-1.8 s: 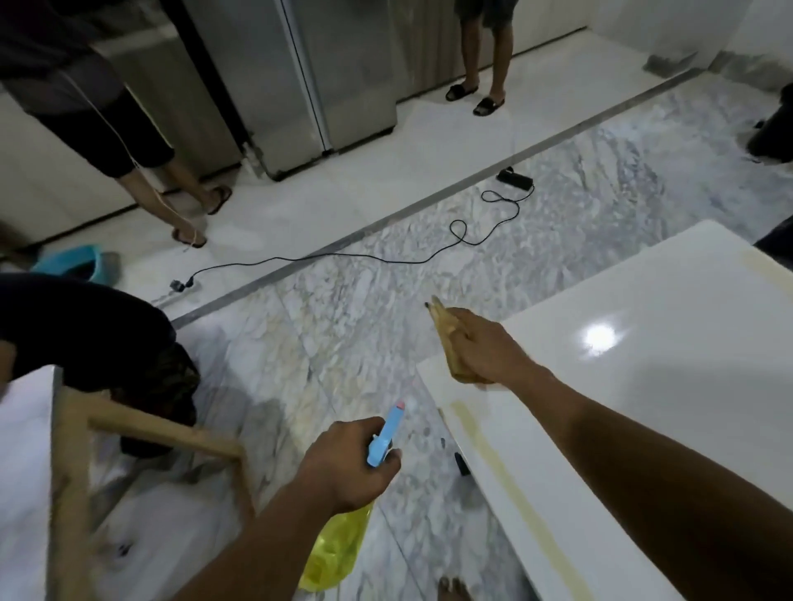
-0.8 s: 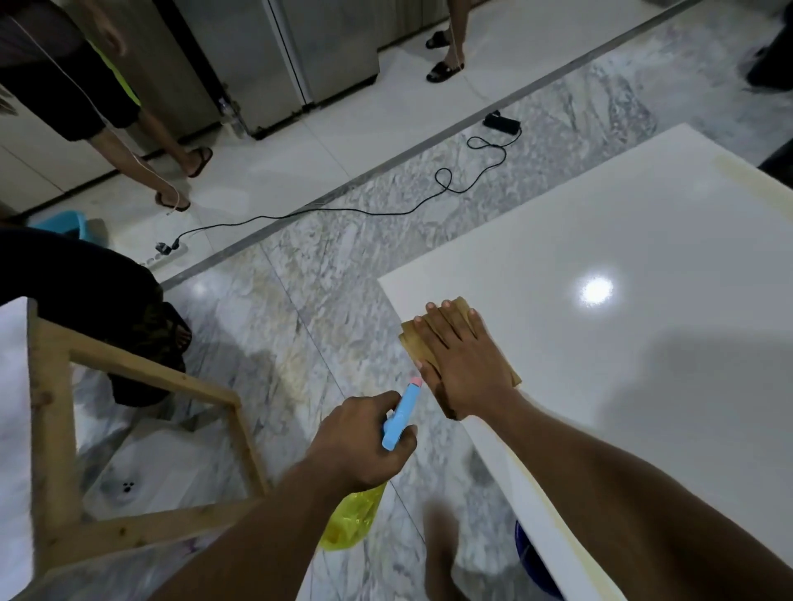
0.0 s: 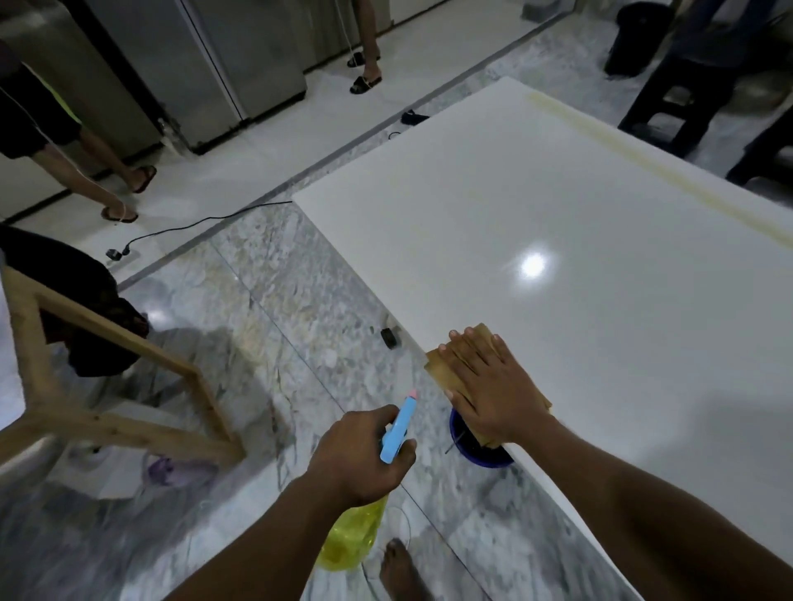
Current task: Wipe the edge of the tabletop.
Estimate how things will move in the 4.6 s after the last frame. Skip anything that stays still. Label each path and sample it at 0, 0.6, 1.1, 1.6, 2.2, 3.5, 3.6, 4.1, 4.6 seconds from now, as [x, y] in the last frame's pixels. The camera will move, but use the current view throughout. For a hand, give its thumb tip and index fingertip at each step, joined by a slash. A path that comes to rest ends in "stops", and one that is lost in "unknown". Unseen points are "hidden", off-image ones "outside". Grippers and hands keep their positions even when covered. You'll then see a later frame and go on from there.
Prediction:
yellow spray bottle with blue trigger: [357, 515] outside outside outside hidden [409, 557] [373, 492] [237, 307] [248, 328]
brown cleaning cloth: [483, 379] outside outside outside hidden [498, 364] [462, 324] [299, 180] [310, 205]
left hand: [414, 441]/[397, 437] outside outside outside unknown
right hand: [454, 387]/[449, 346] outside/[665, 578] outside outside outside [519, 314]/[473, 339] [461, 279]/[433, 305] [288, 167]/[292, 172] [313, 228]/[293, 203]

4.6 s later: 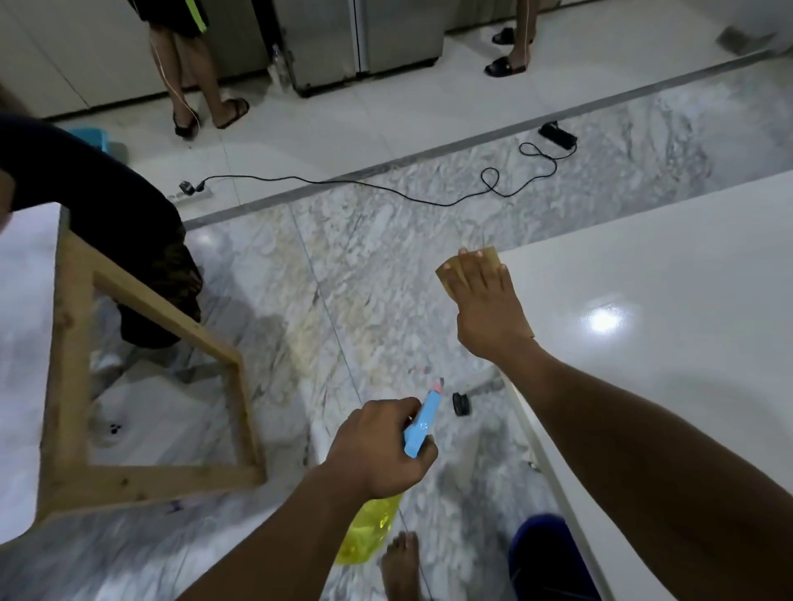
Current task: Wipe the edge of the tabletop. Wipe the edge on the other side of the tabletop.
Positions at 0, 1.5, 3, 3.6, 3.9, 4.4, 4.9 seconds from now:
brown cleaning cloth: [477, 285] outside hidden hidden hidden hidden hidden
left hand: [429, 439]/[414, 433] outside unknown
right hand: [471, 319]/[454, 271] outside unknown

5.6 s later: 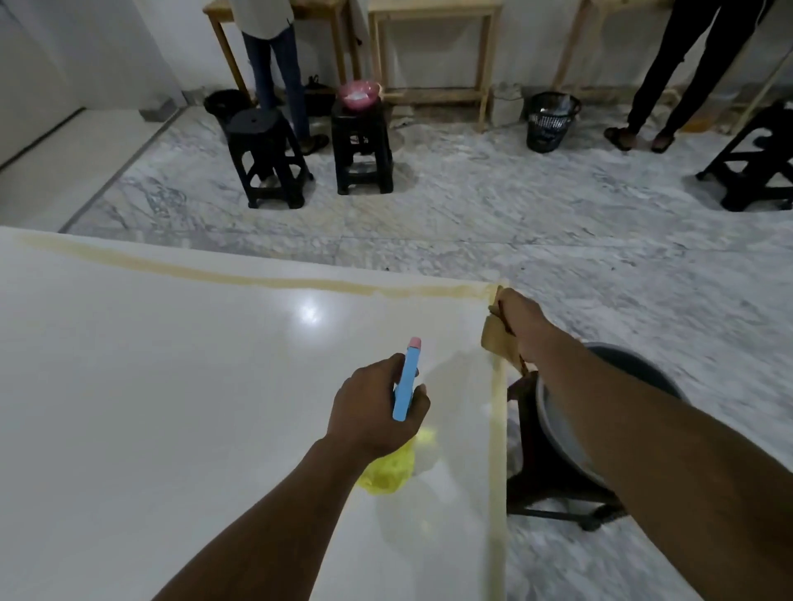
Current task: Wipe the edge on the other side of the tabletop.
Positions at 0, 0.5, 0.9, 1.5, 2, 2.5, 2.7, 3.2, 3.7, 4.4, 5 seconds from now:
yellow spray bottle with blue trigger: [389, 461] [437, 402] [432, 426] outside outside outside [433, 497] [428, 429] [391, 567] outside [427, 515]
brown cleaning cloth: [499, 332] [488, 299] [489, 339] outside outside [545, 470] [528, 365] [487, 308] [480, 450] outside [550, 357]
left hand: [424, 388]/[415, 379] [452, 345]/[441, 341] [450, 369]/[440, 360] outside outside [482, 532]/[472, 507] [487, 430]/[472, 414] [462, 370]/[451, 361] [437, 489]/[425, 468] outside [484, 446]/[468, 431]
right hand: [500, 303]/[492, 312] [463, 294]/[481, 276] [463, 340]/[481, 318] outside/[470, 554] outside [600, 471]/[535, 449] [550, 338]/[524, 335] [466, 310]/[479, 290] [454, 457]/[472, 420] outside [564, 338]/[541, 347]

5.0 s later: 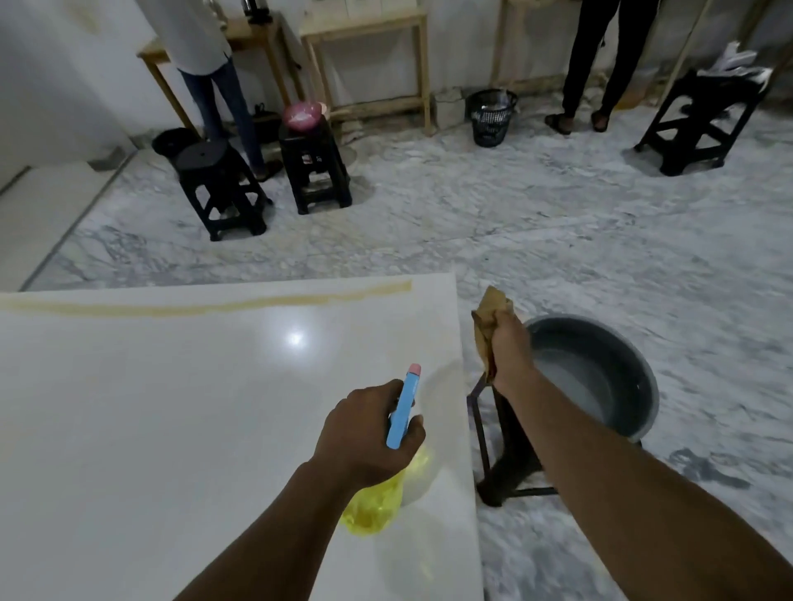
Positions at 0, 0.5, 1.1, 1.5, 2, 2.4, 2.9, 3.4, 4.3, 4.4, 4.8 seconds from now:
yellow spray bottle with blue trigger: [375, 493] [390, 399] [361, 584] outside outside outside outside [775, 382] outside outside [638, 130]
brown cleaning cloth: [489, 327] [435, 281] [447, 414] outside outside outside outside outside outside outside [679, 55]
left hand: [423, 417]/[410, 407] [419, 344]/[411, 335] [403, 496]/[394, 477] outside outside outside outside outside outside outside/[792, 135] [642, 84]/[626, 86]
right hand: [499, 308]/[480, 320] [434, 280]/[437, 269] [444, 419]/[454, 397] outside outside outside outside outside outside outside [694, 8]/[662, 41]

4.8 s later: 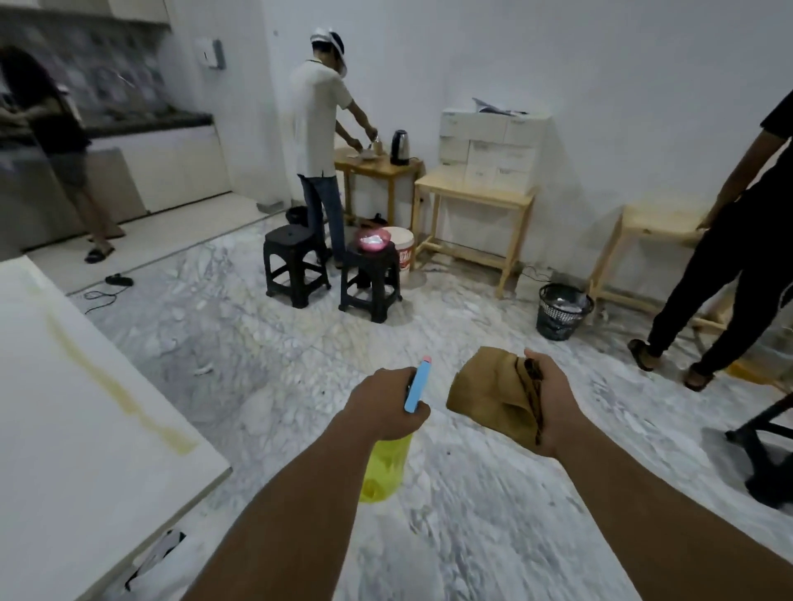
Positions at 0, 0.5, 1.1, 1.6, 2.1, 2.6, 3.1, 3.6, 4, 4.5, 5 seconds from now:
yellow spray bottle with blue trigger: [387, 452] [348, 342] [230, 294] [151, 263] [105, 234] [48, 236] [15, 240] outside outside [19, 265] [54, 299]
brown cleaning cloth: [496, 394] [403, 286] [255, 245] [164, 223] [108, 203] [47, 201] [2, 220] outside [6, 267] [27, 282] [51, 310]
left hand: [423, 403]/[414, 394] [366, 304]/[359, 301] [236, 262]/[228, 262] [154, 236]/[145, 239] [107, 212]/[98, 216] [50, 217]/[43, 221] [11, 226]/[5, 230] outside outside outside [28, 292]/[20, 297]
right hand: [525, 354]/[489, 367] [415, 253]/[393, 267] [256, 218]/[241, 236] [162, 201]/[149, 218] [106, 189]/[95, 199] [44, 189]/[31, 198] outside [2, 260]/outside [3, 270]/outside [23, 287]/[3, 288] [47, 318]/[26, 318]

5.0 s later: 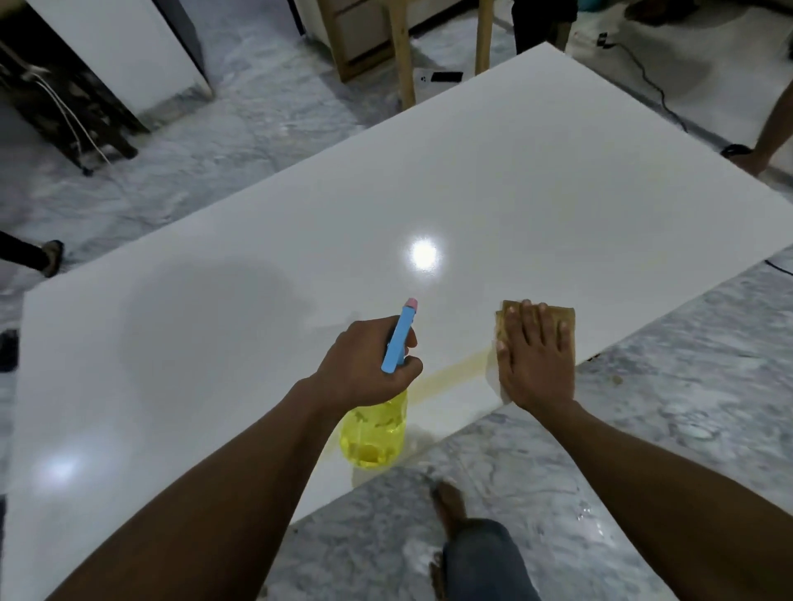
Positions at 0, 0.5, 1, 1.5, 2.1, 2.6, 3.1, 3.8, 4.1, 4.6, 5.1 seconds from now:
yellow spray bottle with blue trigger: [375, 416] [323, 405] [138, 528] outside outside outside outside [412, 423] [521, 317] [588, 268] [503, 330]
brown cleaning cloth: [537, 343] [495, 363] [357, 447] [246, 504] outside outside outside [610, 407] [723, 272] [738, 198] [635, 267]
left hand: [416, 362]/[412, 348] [360, 355]/[356, 344] [179, 472]/[186, 452] outside outside outside outside [495, 413]/[502, 392] [604, 285]/[601, 272] [624, 234]/[619, 229] [536, 284]/[530, 274]
right hand: [506, 344]/[517, 312] [467, 363]/[482, 330] [328, 444]/[348, 408] [220, 504]/[241, 463] outside/[42, 588] outside outside [657, 379]/[615, 381] [736, 251]/[721, 252] [722, 202]/[716, 184] [609, 265]/[610, 240]

